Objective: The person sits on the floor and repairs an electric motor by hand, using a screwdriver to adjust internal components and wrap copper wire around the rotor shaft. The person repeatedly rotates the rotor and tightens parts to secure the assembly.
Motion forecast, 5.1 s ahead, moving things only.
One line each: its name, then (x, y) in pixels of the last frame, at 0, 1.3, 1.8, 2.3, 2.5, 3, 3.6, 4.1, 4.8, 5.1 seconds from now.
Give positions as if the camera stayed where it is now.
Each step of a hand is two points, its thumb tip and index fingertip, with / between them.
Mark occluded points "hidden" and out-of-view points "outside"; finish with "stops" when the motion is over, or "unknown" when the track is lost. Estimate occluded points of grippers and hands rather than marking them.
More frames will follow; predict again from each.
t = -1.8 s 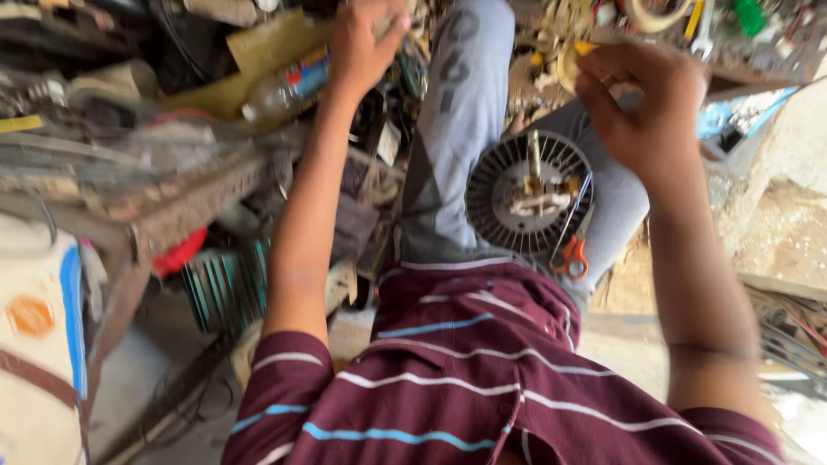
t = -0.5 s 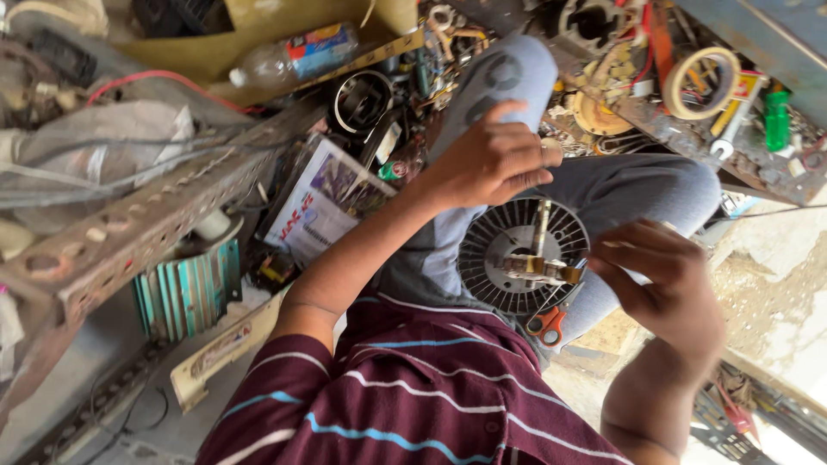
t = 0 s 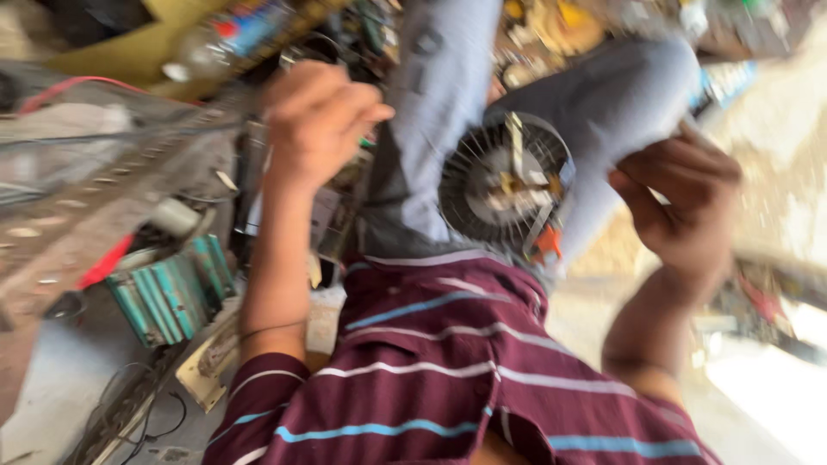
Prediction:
thin copper wire: (498, 145) (526, 237) (523, 225) (510, 232) (505, 242) (509, 243) (504, 226) (500, 211) (486, 219) (503, 225)
left hand: (390, 110)/(362, 101) (527, 251)/(528, 223) (511, 224)/(499, 217) (507, 237)/(502, 228) (505, 241)/(500, 234) (512, 243)/(503, 233) (504, 224)/(494, 221) (472, 206)/(469, 204) (479, 221)/(470, 229) (504, 231)/(497, 236)
right hand: (612, 169)/(618, 170) (516, 244)/(521, 239) (536, 238)/(540, 240) (510, 256)/(524, 203) (530, 303)/(519, 265) (511, 247)/(553, 258) (507, 243)/(519, 221) (531, 213)/(535, 223) (572, 205)/(570, 214) (502, 228)/(508, 225)

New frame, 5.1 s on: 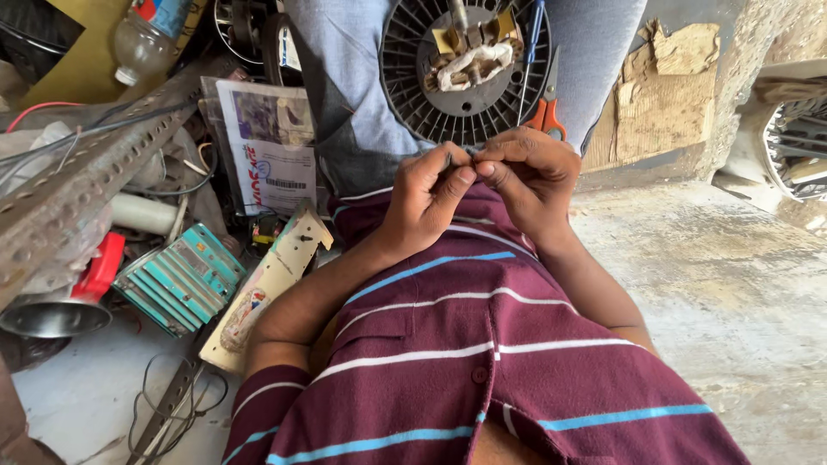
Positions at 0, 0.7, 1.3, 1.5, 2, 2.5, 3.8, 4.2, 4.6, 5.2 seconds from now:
motor rotor with metal shaft: (473, 54) (447, 105) (445, 92) (449, 96) (455, 100) (454, 105) (451, 106) (471, 119) (479, 103) (474, 99)
thin copper wire: (474, 159) (483, 118) (463, 101) (467, 91) (472, 87) (475, 126) (453, 141) (459, 132) (452, 124) (451, 94)
left hand: (473, 168)/(470, 174) (491, 172)/(484, 151) (482, 153)/(478, 128) (478, 147)/(474, 130) (479, 143)/(475, 123) (480, 146)/(473, 133) (481, 145)/(474, 135) (457, 156)/(454, 145) (446, 132)/(439, 127) (442, 82)/(431, 80)
right hand: (475, 162)/(482, 157) (482, 81)/(493, 78) (459, 50)/(471, 53) (464, 54)/(479, 58) (457, 54)/(476, 54) (498, 78)/(491, 81) (470, 132)/(499, 85) (487, 133)/(528, 95) (488, 114)/(532, 84) (486, 114)/(528, 83)

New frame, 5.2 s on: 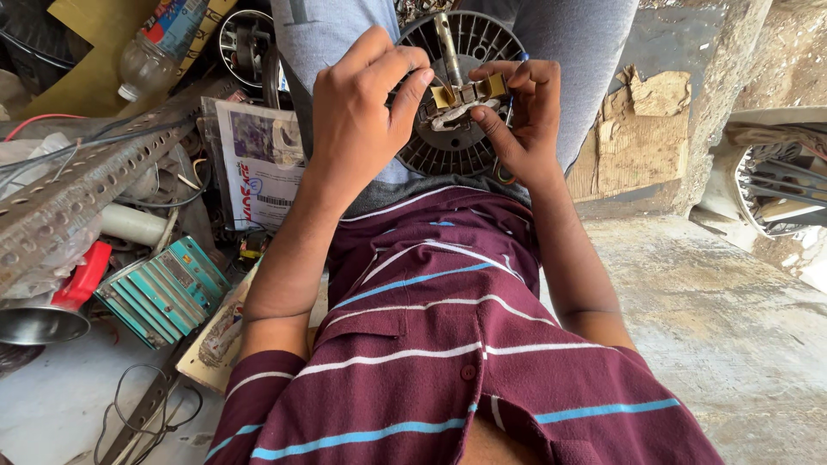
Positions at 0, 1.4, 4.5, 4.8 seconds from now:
thin copper wire: (441, 81) hidden hidden (473, 94)
left hand: (433, 70)/(422, 67) (421, 80)/(433, 47) unknown
right hand: (474, 111)/(513, 82) (472, 108)/(515, 79) (475, 53)/(463, 74) (485, 56)/(467, 75)

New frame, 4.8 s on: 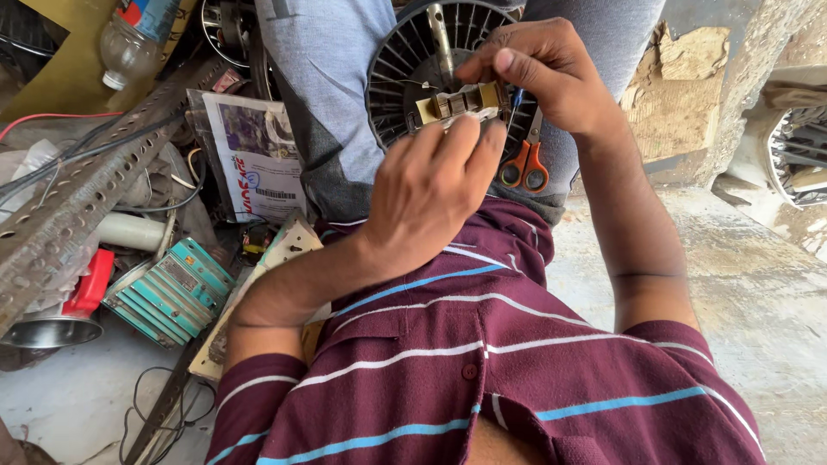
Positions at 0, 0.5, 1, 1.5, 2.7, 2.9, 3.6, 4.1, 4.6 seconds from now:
motor rotor with metal shaft: (457, 103) (457, 103) (457, 103) (466, 94) (443, 85) (439, 82) (436, 82) (435, 78) (433, 90)
thin copper wire: (481, 103) (470, 135) (463, 145) hidden (444, 74) (440, 73) (460, 68) (461, 56) (434, 73)
left hand: (479, 148)/(488, 124) (450, 181)/(461, 165) (446, 157)/(442, 152) (460, 31)/(441, 24) (447, 50)/(436, 38) (440, 48)/(431, 38) (440, 53)/(430, 39) (439, 50)/(424, 38) (438, 51)/(422, 41)
right hand: (495, 62)/(475, 79) (502, 58)/(480, 56) (473, 147)/(474, 131) (497, 124)/(504, 109) (479, 37)/(463, 45) (469, 58)/(461, 54) (466, 56)/(464, 50) (474, 40)/(485, 5) (435, 94)/(439, 44)

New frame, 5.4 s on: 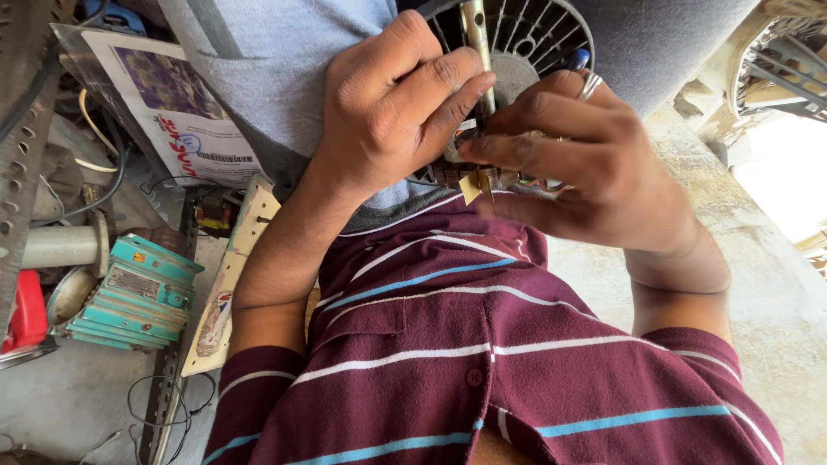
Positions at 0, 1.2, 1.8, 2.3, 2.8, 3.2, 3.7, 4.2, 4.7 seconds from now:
motor rotor with metal shaft: (488, 163) (521, 179) stops
thin copper wire: (490, 116) (515, 140) (571, 127) (559, 136) (548, 143) (539, 150) (549, 144) (559, 137) (572, 129)
left hand: (492, 78)/(476, 63) (498, 243)/(521, 215) (488, 271)/(501, 257) (511, 172)/(494, 169) (565, 47)/(551, 49) (493, 248)/(490, 251) (498, 207)/(472, 214) unknown
right hand: (495, 209)/(488, 155) (533, 135)/(535, 121) (585, 181)/(612, 185) (502, 222)/(529, 202) (537, 78)/(542, 51) (569, 111)/(570, 109) (507, 218)/(529, 209) (563, 80)/(562, 57) (574, 152)/(590, 160)

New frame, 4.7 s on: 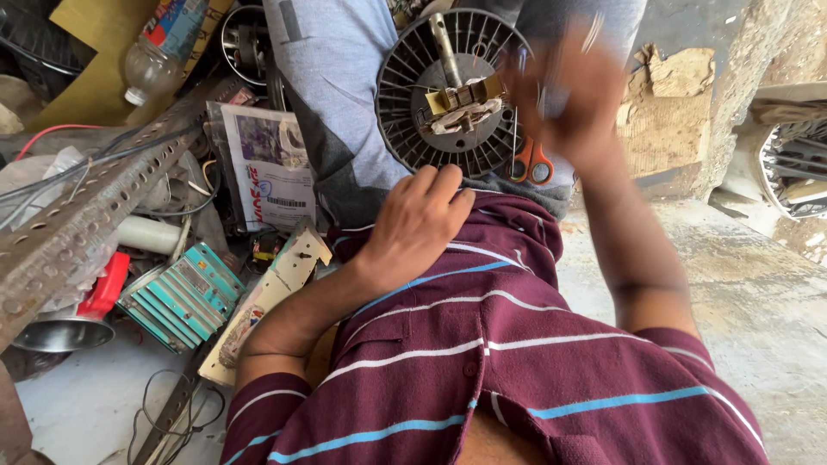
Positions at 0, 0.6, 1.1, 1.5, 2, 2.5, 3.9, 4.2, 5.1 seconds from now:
thin copper wire: (478, 54) (475, 51) hidden hidden hidden hidden (440, 68) stops
left hand: (460, 200)/(461, 194) (431, 37)/(417, 37) (450, 30)/(434, 33) (447, 30)/(432, 30) (449, 31)/(436, 29) (445, 32)/(438, 30) (437, 45)/(432, 37) (432, 59)/(433, 49) (435, 57)/(439, 45)
right hand: (491, 79)/(499, 77) (469, 153)/(474, 127) (474, 109)/(479, 73) (497, 104)/(487, 67) (455, 130)/(451, 76) (456, 126)/(455, 92) (570, 105)/(563, 86) (552, 106)/(548, 111) (551, 99)/(550, 102)

